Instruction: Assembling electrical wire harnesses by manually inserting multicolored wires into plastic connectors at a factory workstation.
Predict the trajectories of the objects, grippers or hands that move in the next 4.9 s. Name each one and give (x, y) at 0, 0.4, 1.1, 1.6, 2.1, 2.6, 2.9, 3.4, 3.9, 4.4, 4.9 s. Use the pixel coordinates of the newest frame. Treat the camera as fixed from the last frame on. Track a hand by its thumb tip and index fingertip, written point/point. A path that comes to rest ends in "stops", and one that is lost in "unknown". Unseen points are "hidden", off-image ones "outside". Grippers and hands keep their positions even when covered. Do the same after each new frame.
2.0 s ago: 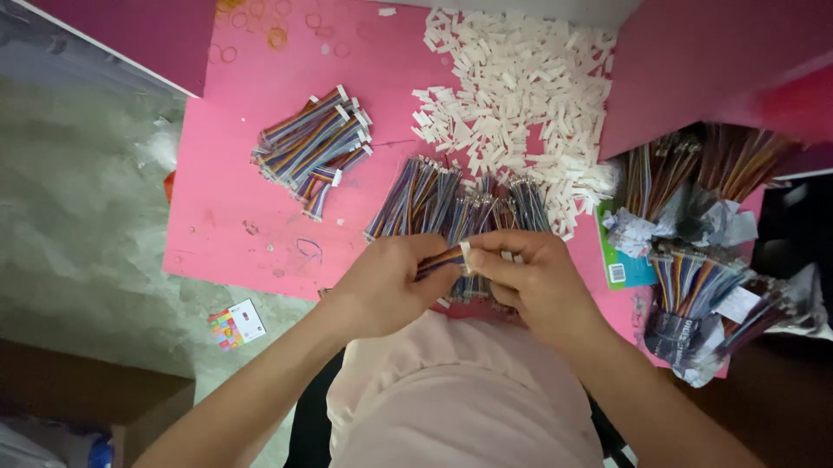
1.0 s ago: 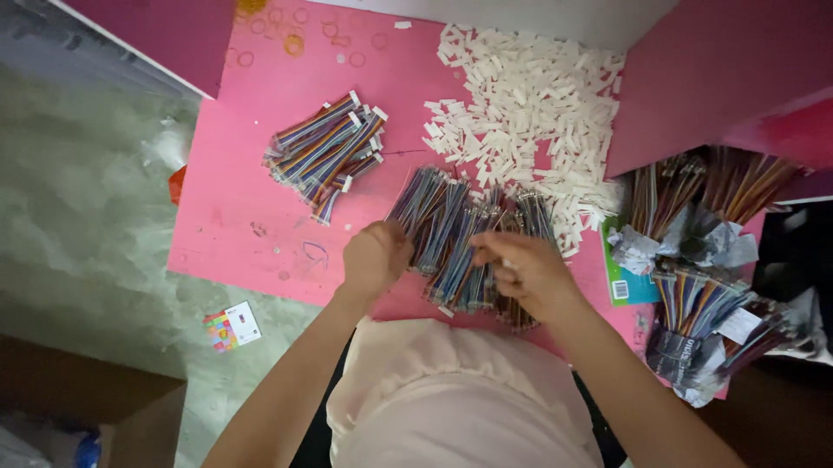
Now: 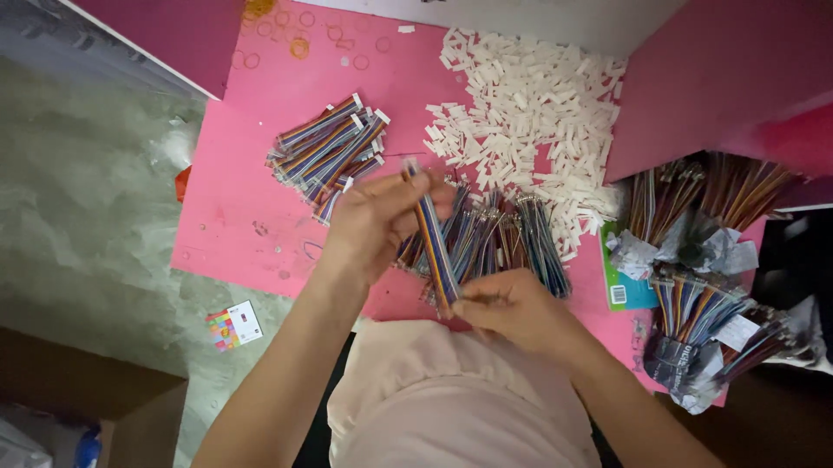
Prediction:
multicolored ribbon cable: (432, 241) (444, 311) (441, 313) (434, 311) (422, 298) (424, 324) (415, 326) (404, 320) stops
white plastic connector: hidden hidden hidden hidden (489, 248) (479, 277) (483, 285) (483, 294) (480, 296) (479, 290) (480, 280)
left hand: (422, 181)/(438, 185) (482, 271)/(490, 272) (478, 268)/(489, 272) (477, 265)/(487, 275) (462, 256)/(471, 264) (472, 299)/(482, 309) (471, 306)/(473, 319) (467, 305)/(467, 315) (464, 307)/(462, 318) (462, 299)/(462, 311) (470, 301)/(463, 315)
right hand: (457, 309)/(454, 320) (496, 230)/(473, 249) (502, 229)/(512, 282) (490, 240)/(477, 254) (498, 254)/(478, 232) (495, 271)/(474, 270) (499, 288)/(483, 288) (498, 292)/(478, 288) (497, 293)/(477, 290) (496, 292)/(478, 285) (491, 283)/(479, 275)

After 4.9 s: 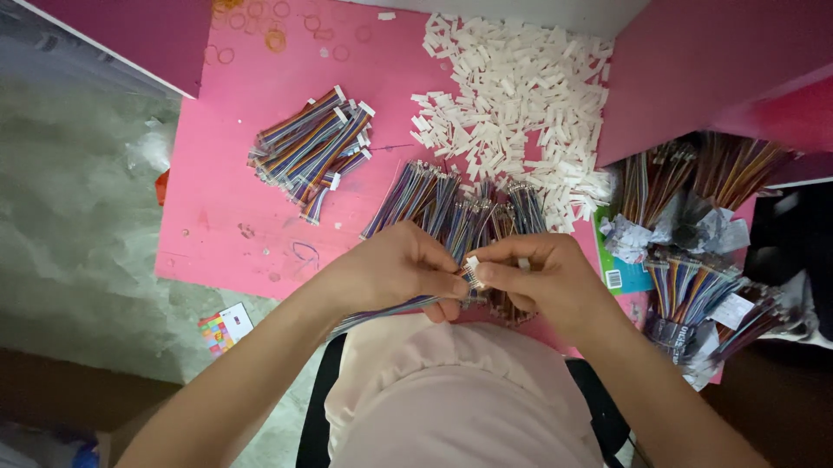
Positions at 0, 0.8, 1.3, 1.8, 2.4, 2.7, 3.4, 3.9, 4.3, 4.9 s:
multicolored ribbon cable: (400, 307) (401, 300) (414, 298) (422, 292) (431, 293) (443, 259) (439, 265) (346, 156) (300, 136) (300, 136)
multicolored ribbon cable: hidden hidden hidden hidden hidden hidden hidden hidden (388, 216) (474, 207)
white plastic connector: (474, 268) (476, 278) (480, 271) (478, 268) (476, 266) (479, 254) (471, 259) (374, 143) (306, 93) (306, 93)
left hand: (463, 290)/(457, 305) (457, 288)/(455, 299) (461, 284)/(455, 298) (468, 279)/(455, 293) (458, 273)/(448, 296) (468, 269)/(453, 290) (455, 267)/(435, 281) (374, 161)/(354, 179) (392, 262)/(369, 256) (445, 276)/(451, 234)
right hand: (484, 270)/(473, 263) (487, 285)/(476, 276) (487, 279)/(479, 267) (486, 274)/(479, 261) (481, 269)/(472, 261) (482, 255)/(471, 250) (478, 254)/(467, 252) (491, 213)/(473, 210) (490, 223)/(474, 227) (458, 250)/(465, 271)

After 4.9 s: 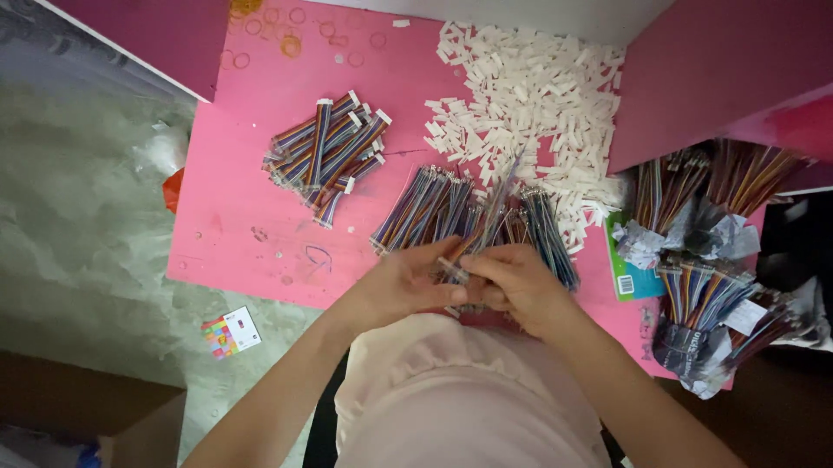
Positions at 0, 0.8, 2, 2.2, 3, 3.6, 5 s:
multicolored ribbon cable: (487, 218) (460, 205) (455, 305) (455, 309) (452, 308) (429, 303) (417, 297)
white plastic connector: hidden hidden hidden hidden hidden (498, 247) (499, 266)
left hand: (459, 287)/(464, 245) (475, 258)/(483, 261) (495, 262)/(502, 268) (495, 263)/(503, 267) (487, 258)/(502, 268) (474, 267)/(484, 273) (480, 283)/(478, 295)
right hand: (470, 260)/(477, 281) (472, 290)/(462, 289) (504, 231)/(485, 237) (512, 227)/(485, 242) (507, 235)/(491, 240) (508, 256)/(489, 240) (515, 264)/(501, 256)

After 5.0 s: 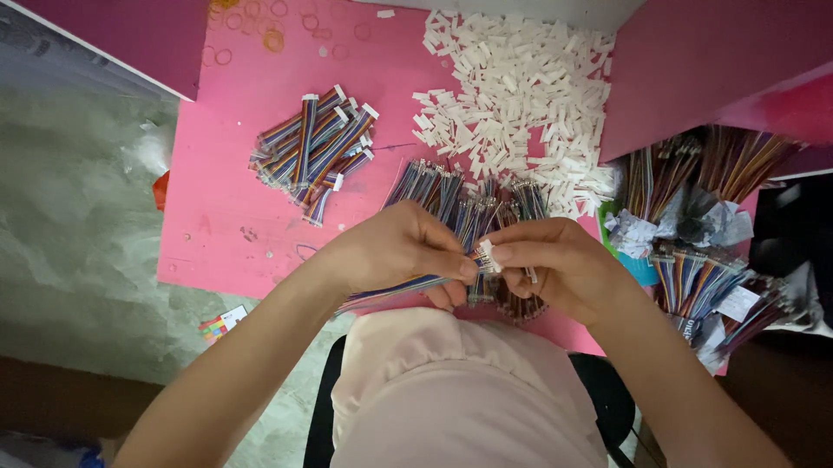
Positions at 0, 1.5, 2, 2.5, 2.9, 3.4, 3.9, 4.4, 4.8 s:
multicolored ribbon cable: (407, 286) (415, 284) (438, 262) (446, 248) (343, 155) (333, 162) stops
multicolored ribbon cable: hidden hidden hidden hidden hidden (389, 206) (449, 211) (426, 206) (439, 274)
white plastic connector: (489, 254) (474, 250) (477, 247) (477, 241) (365, 148) (369, 139) stops
left hand: (469, 270)/(468, 282) (469, 265)/(470, 279) (467, 258)/(459, 279) (462, 256)/(443, 277) (356, 156)/(349, 126) (375, 226)/(361, 223) (430, 234)/(420, 205) (428, 184)/(443, 194) (476, 228)/(480, 237)
right hand: (505, 251)/(491, 244) (483, 258)/(478, 247) (487, 253)/(478, 244) (487, 239)/(475, 236) (510, 213)/(493, 208) (488, 218)/(472, 220) (459, 237)/(455, 252) (454, 274)/(464, 294) (501, 197)/(491, 230)

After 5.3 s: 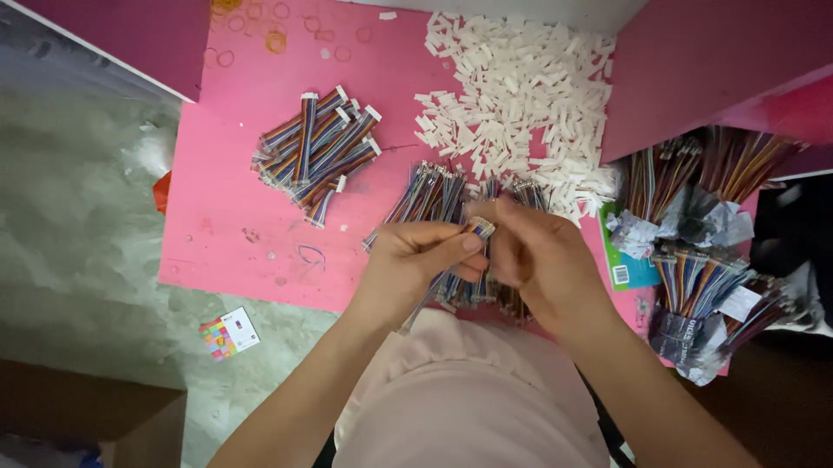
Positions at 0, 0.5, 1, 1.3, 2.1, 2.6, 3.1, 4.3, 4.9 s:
multicolored ribbon cable: (440, 278) (434, 302) (423, 303) (419, 304) (409, 296) (408, 295) (405, 293) (411, 293) (433, 274)
white plastic connector: hidden (490, 243) (496, 267) (483, 260) (493, 267) (493, 268) (494, 271) (488, 258) (476, 264)
left hand: (469, 241)/(481, 242) (474, 270)/(486, 269) (475, 274)/(483, 282) (481, 293)/(489, 298) (470, 280)/(471, 291) (473, 284)/(468, 296) (471, 280)/(466, 291) (471, 271)/(470, 290) (463, 271)/(449, 296)
right hand: (508, 208)/(473, 215) (502, 245)/(485, 231) (500, 269)/(472, 249) (505, 266)/(488, 251) (510, 266)/(489, 255) (510, 266)/(489, 254) (511, 270)/(492, 258) (497, 261)/(486, 251) (486, 263)/(477, 258)

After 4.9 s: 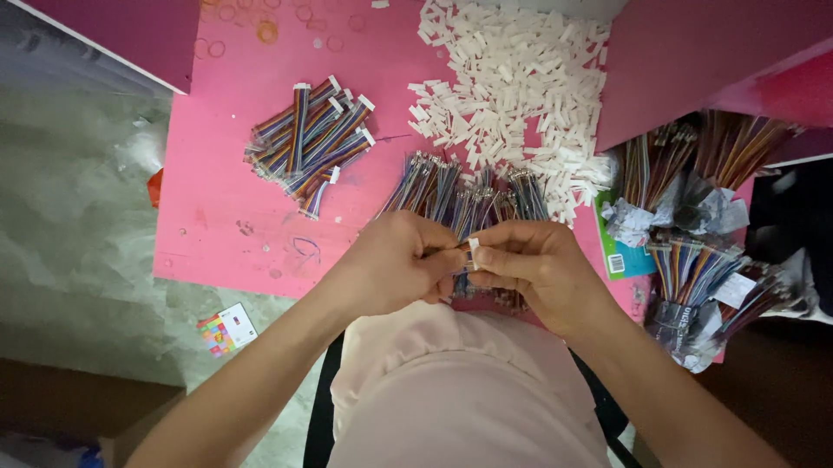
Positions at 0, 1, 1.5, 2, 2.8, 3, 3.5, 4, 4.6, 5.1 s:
multicolored ribbon cable: (429, 263) (402, 245) (403, 243) (403, 244) (337, 178) (294, 137) stops
multicolored ribbon cable: hidden hidden hidden hidden hidden hidden hidden (388, 182) (386, 124) (424, 114)
white plastic connector: (474, 252) (485, 234) (487, 234) (484, 236) (391, 155) (367, 137) (309, 93) stops
handful of white plastic connectors: hidden hidden hidden hidden (440, 99) (440, 99) (443, 81) (478, 70) (494, 115) (500, 167)
left hand: (460, 259)/(447, 285) (458, 256)/(455, 244) (461, 262)/(456, 250) (458, 262)/(455, 250) (380, 169)/(386, 161) (328, 118)/(320, 109) (363, 183)/(355, 168) (366, 213)/(365, 209) (359, 136)/(336, 119) (402, 139)/(407, 115)
right hand: (484, 251)/(475, 247) (498, 232)/(487, 226) (501, 230)/(487, 225) (499, 233)/(488, 227) (486, 162)/(482, 164) (457, 112)/(444, 96) (419, 105)/(411, 84) (472, 51)/(467, 54) (504, 84)/(487, 76) (488, 138)/(475, 138)

